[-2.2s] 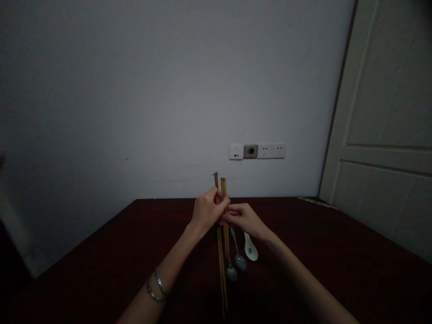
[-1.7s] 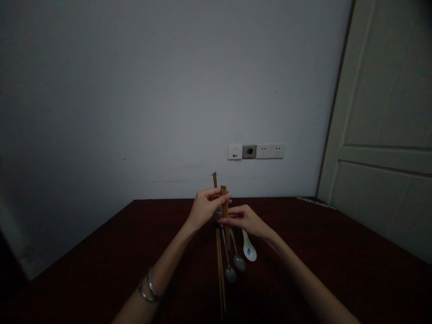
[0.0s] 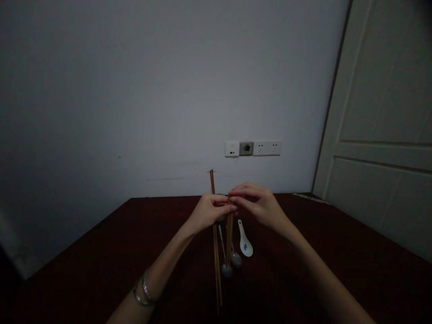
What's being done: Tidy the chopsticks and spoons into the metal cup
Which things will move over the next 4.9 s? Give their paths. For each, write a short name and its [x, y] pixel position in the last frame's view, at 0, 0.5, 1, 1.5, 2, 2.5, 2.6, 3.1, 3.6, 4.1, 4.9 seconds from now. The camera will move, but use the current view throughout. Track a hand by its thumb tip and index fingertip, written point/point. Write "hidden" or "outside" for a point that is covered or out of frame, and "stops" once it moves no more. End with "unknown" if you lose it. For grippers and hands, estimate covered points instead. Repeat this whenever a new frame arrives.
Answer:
pair of light wooden chopsticks: [229, 230] [230, 230] [224, 229] [215, 222] [216, 220] [216, 219] [216, 219] [223, 175] [218, 175] [216, 187] [216, 190]
left hand: [237, 208]/[240, 209] [236, 207]/[239, 209] [231, 201]/[233, 202] [217, 190]/[218, 192] [218, 190]/[219, 192] [217, 191]/[218, 190] [214, 189]/[216, 187] [187, 197]/[188, 202] [185, 204]/[187, 209] stops
right hand: [235, 198]/[228, 196] [235, 199]/[227, 195] [234, 194]/[229, 184] [212, 221]/[209, 220] [211, 215]/[211, 217] [212, 213]/[212, 217] [214, 212]/[213, 215] [223, 170]/[223, 171] [217, 170]/[218, 171] [215, 184]/[215, 185] [214, 189]/[214, 190]

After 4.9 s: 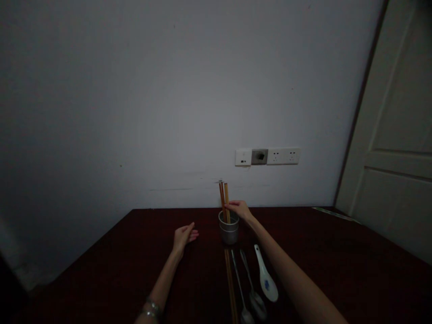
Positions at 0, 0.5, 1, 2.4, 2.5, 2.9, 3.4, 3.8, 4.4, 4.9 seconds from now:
pair of brown wooden chopsticks: [231, 288] [231, 288] [231, 288] [231, 288] [231, 288] [231, 288] [230, 292] [228, 295] [220, 275] [236, 250]
left hand: [195, 223]/[195, 228] [195, 223]/[195, 228] [195, 224]/[195, 228] [229, 267]/[221, 272] [232, 271]/[223, 278] [237, 279]/[228, 286] unknown
right hand: [225, 205]/[225, 206] [225, 206]/[225, 207] [236, 205]/[235, 207] [285, 254]/[282, 249] [285, 254]/[282, 249] [284, 254]/[282, 249] [284, 254]/[282, 249] [285, 255]/[281, 248] [287, 251]/[283, 241] [259, 223]/[247, 209]

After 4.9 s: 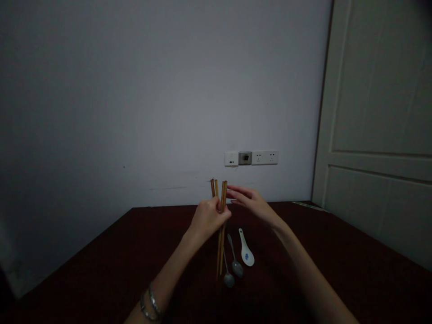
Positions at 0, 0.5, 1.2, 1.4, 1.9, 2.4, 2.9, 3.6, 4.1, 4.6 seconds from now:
pair of brown wooden chopsticks: [221, 229] [228, 230] [233, 238] [231, 239] [231, 240] [229, 236] [231, 234] [230, 241] [229, 236] [230, 236]
left hand: [225, 210]/[222, 212] [231, 214]/[229, 213] [237, 213]/[238, 217] [236, 215]/[238, 218] [235, 214]/[238, 218] [234, 214]/[236, 219] [233, 213]/[238, 216] [238, 216]/[243, 219] [238, 214]/[239, 219] [239, 215]/[240, 220]
right hand: [231, 193]/[225, 188] [230, 196]/[227, 195] [230, 200]/[226, 185] [231, 200]/[225, 186] [230, 201]/[224, 187] [232, 200]/[228, 182] [229, 197]/[230, 199] [236, 195]/[232, 197] [236, 195]/[231, 185] [234, 195]/[230, 188]

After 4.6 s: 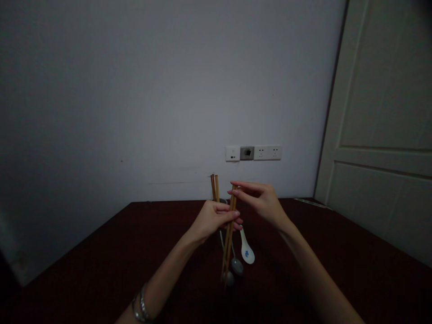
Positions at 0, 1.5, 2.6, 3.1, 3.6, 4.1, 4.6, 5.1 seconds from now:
right hand: [235, 192]/[231, 184] [234, 196]/[230, 185] [233, 196]/[232, 189] [235, 199]/[232, 183] [236, 194]/[234, 186] [234, 193]/[233, 186] [231, 195]/[227, 194] [230, 196]/[227, 195]

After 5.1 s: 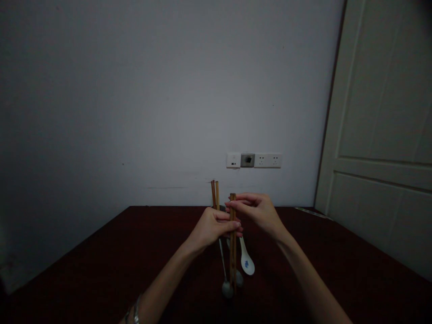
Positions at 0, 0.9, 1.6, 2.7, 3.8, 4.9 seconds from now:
pair of brown wooden chopsticks: [233, 243] [232, 240] [228, 238] [222, 190] [221, 199] [221, 199]
right hand: [232, 204]/[229, 203] [231, 206]/[230, 203] [231, 204]/[231, 202] [222, 170]/[223, 169] [220, 185]/[221, 185] [220, 188]/[220, 188]

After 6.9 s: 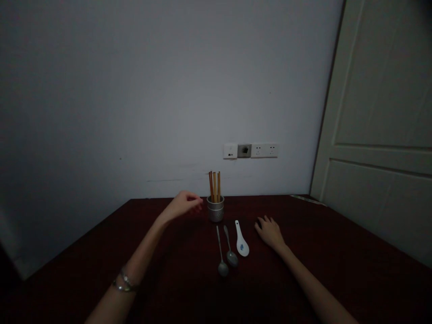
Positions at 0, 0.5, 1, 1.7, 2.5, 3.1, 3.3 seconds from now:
long thin-handled metal spoon: [221, 254] [221, 254] [222, 254] [222, 233] [220, 202] stops
left hand: [202, 202]/[202, 207] [216, 248]/[223, 246] [219, 252]/[224, 251] [219, 237]/[224, 235] [221, 203]/[223, 204] stops
right hand: [257, 224]/[259, 219] [257, 224]/[259, 219] [257, 224]/[259, 219] [256, 224]/[259, 219] [257, 224]/[259, 219] [245, 203]/[243, 203] [227, 202]/[226, 201]

